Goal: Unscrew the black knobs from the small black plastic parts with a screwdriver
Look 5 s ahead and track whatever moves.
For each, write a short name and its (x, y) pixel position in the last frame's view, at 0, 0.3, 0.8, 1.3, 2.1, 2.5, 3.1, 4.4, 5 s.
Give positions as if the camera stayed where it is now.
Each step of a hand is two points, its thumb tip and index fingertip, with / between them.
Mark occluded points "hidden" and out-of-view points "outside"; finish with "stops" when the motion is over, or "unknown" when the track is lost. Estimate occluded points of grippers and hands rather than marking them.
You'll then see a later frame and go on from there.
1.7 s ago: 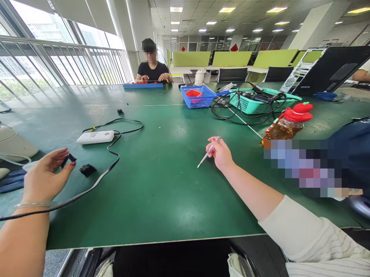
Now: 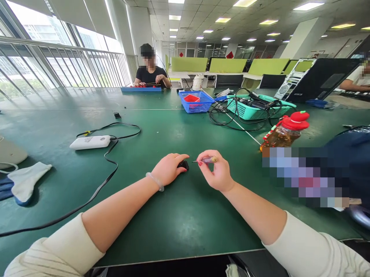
small screwdriver with clear handle: (207, 160) (196, 176) (195, 187) (191, 187) (193, 179) (194, 181) (196, 176) (200, 167) (198, 172)
left hand: (185, 169)/(189, 158) (183, 171)/(183, 160) (183, 171)/(184, 162) stops
right hand: (199, 162)/(200, 160) (192, 178)/(192, 179) (188, 188)/(189, 191) (190, 189)/(186, 192) (187, 179)/(185, 177) (185, 185)/(189, 185) (187, 180)/(190, 180) (192, 166)/(192, 171) (190, 173)/(189, 175)

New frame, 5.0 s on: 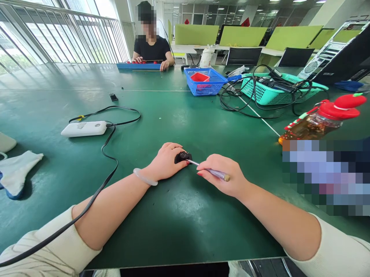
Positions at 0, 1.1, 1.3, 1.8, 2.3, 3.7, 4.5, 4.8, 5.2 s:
small screwdriver with clear handle: (209, 169) (215, 155) (216, 155) (215, 156) (215, 157) (209, 177) (211, 170) (208, 177) (208, 173)
right hand: (199, 171)/(198, 173) (210, 148)/(208, 158) (209, 148)/(208, 157) (208, 153)/(208, 158) (208, 152)/(206, 160) (198, 176)/(198, 182) (203, 169)/(200, 174) (198, 177)/(198, 181) (199, 173)/(199, 176)

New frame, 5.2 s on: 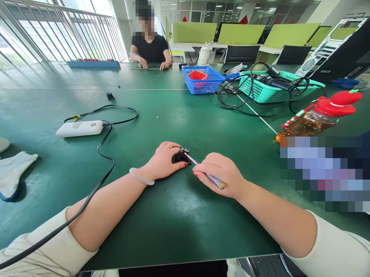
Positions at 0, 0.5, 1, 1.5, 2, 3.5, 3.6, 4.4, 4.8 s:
small screwdriver with clear handle: (205, 172) (205, 154) (206, 164) (207, 166) (210, 164) (201, 175) (202, 173) (206, 164) (208, 162)
small black knob: (184, 152) (200, 151) stops
left hand: (187, 164)/(183, 157) (187, 164)/(186, 155) (187, 167)/(186, 156) (187, 167)/(186, 156) (187, 168)/(186, 156) (187, 169)/(185, 156) (187, 169)/(185, 156) (186, 165)/(186, 155) (186, 163)/(187, 148)
right hand: (196, 172)/(196, 174) (201, 158)/(195, 154) (202, 165)/(197, 169) (205, 169)/(201, 177) (203, 162)/(201, 168) (196, 175)/(190, 177) (196, 174)/(191, 176) (200, 163)/(197, 168) (202, 161)/(197, 166)

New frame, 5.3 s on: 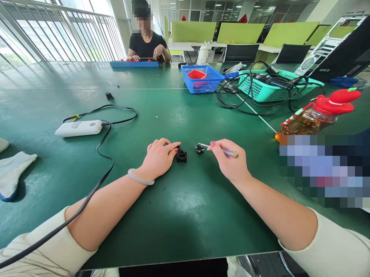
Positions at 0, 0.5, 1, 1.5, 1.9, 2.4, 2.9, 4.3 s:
small screwdriver with clear handle: (219, 149) (217, 152) (209, 156) (209, 157) (210, 157) (211, 155) (220, 145) (215, 150)
small black plastic part: (182, 156) (181, 157) (180, 157) (180, 158) (180, 158) (178, 154) (182, 163) (67, 172)
small black knob: (199, 149) (196, 149) (188, 149) (187, 154) (187, 156) (185, 153) hidden hidden
left hand: (176, 148)/(181, 144) (187, 161)/(190, 148) (188, 163)/(189, 147) (188, 166)/(189, 146) (182, 160)/(190, 153) (185, 157)/(185, 144) (188, 165)/(190, 160) (51, 165)/(63, 161)
right hand: (211, 143)/(210, 153) (208, 143)/(208, 156) (200, 151)/(200, 159) (200, 153)/(199, 160) (201, 153)/(199, 161) (203, 150)/(201, 159) (219, 135)/(217, 145) (213, 140)/(210, 150)

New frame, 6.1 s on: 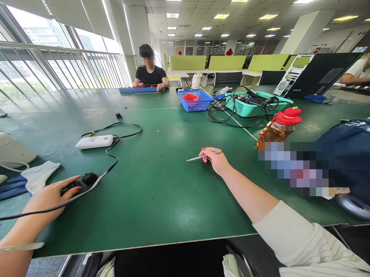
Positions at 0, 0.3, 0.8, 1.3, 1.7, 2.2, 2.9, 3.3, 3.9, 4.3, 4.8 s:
small screwdriver with clear handle: (203, 156) (204, 156) (204, 156) (204, 153) (204, 151) (198, 160) (189, 182) (187, 184) (189, 180) stops
small black plastic part: (84, 182) (90, 176) (91, 179) (146, 196) (186, 170) (179, 163) stops
left hand: (80, 181)/(79, 178) (93, 170)/(90, 164) (97, 175)/(94, 167) (144, 195)/(146, 189) (185, 170)/(186, 166) (178, 165)/(181, 158) stops
right hand: (202, 148)/(200, 156) (202, 148)/(200, 156) (201, 148)/(200, 156) (202, 147)/(201, 155) (201, 151)/(199, 151) (192, 160)/(193, 165) (181, 183)/(189, 186) (180, 187)/(188, 189) (181, 179)/(188, 182) (187, 179)/(188, 183) (184, 179)/(184, 180)

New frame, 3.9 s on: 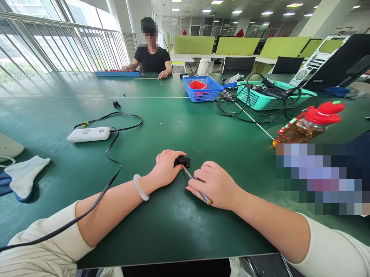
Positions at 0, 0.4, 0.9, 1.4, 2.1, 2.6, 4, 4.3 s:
small screwdriver with clear handle: (197, 185) (196, 186) (196, 184) (198, 183) (198, 183) (199, 181) (211, 159) (208, 162)
small black knob: (182, 159) (183, 159) (183, 160) (183, 159) (183, 159) (184, 159) (194, 149) (194, 149)
right hand: (189, 185)/(196, 188) (195, 183)/(195, 188) (192, 185)/(191, 184) (194, 183)/(191, 183) (198, 185)/(193, 185) (196, 181)/(192, 183) (202, 156)/(203, 162) (202, 159)/(202, 164)

